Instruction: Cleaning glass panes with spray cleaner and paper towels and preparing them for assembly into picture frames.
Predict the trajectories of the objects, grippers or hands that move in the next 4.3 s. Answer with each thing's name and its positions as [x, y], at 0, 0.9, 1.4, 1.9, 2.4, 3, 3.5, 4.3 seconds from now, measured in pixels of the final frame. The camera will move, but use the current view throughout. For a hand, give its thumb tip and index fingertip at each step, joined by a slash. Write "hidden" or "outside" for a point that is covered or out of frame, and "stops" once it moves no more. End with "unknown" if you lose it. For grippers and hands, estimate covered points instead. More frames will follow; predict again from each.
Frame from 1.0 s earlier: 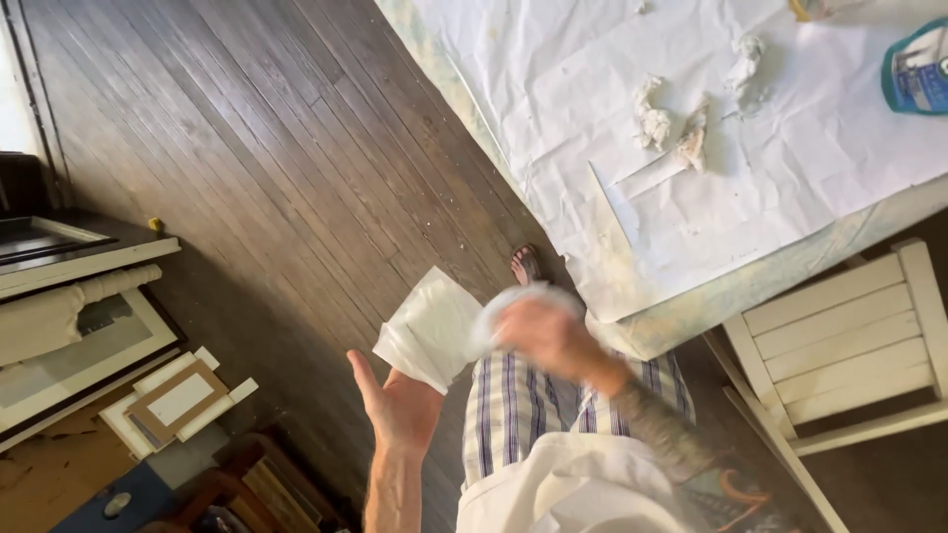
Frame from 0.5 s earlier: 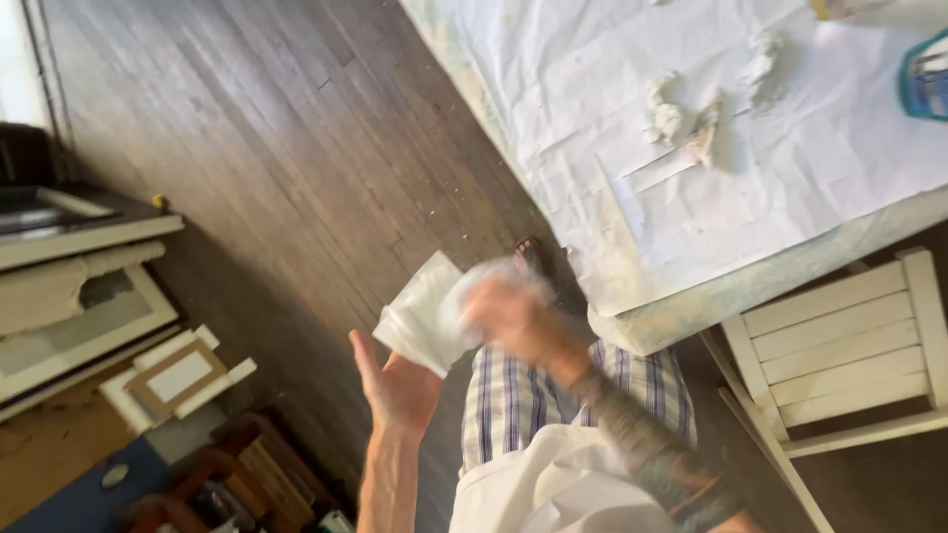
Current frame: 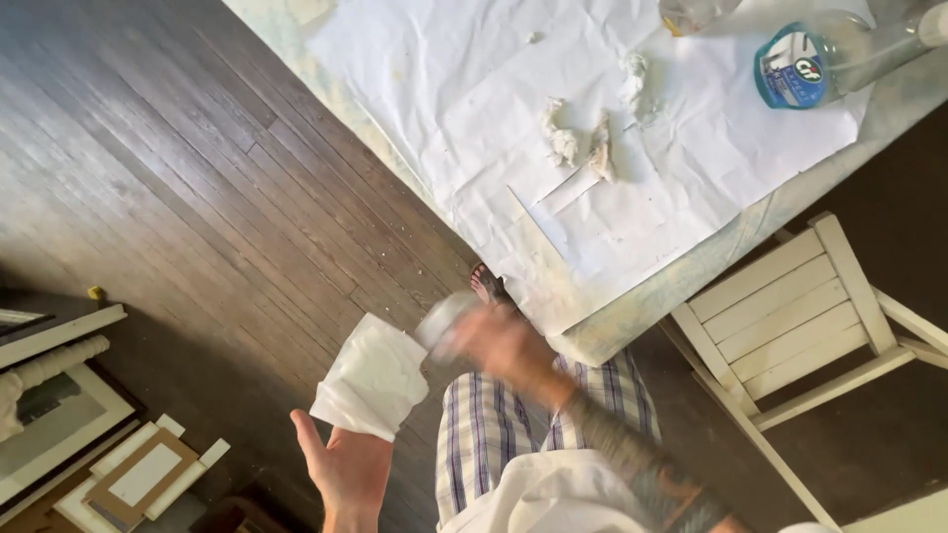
small glass pane with folded paper towel: [370, 378] [371, 377] [372, 366] [373, 358] [379, 382] [364, 388] [527, 355] [529, 376]
large crumpled white paper towel: [449, 321] [547, 281] [367, 368] [302, 406] [675, 334] [724, 183] [721, 188] [767, 211]
left hand: [294, 413]/[358, 369] [305, 414]/[352, 376] [291, 420]/[361, 376] [288, 427]/[354, 371] [348, 391]/[360, 375] [363, 394]/[348, 372] [497, 386]/[534, 379] [493, 437]/[512, 395]
right hand: [479, 341]/[459, 336] [546, 264]/[537, 247] [403, 366]/[386, 349] [360, 374]/[338, 369] [655, 301]/[652, 275] [705, 197]/[720, 164] [689, 209]/[707, 182] [562, 413]/[524, 362]

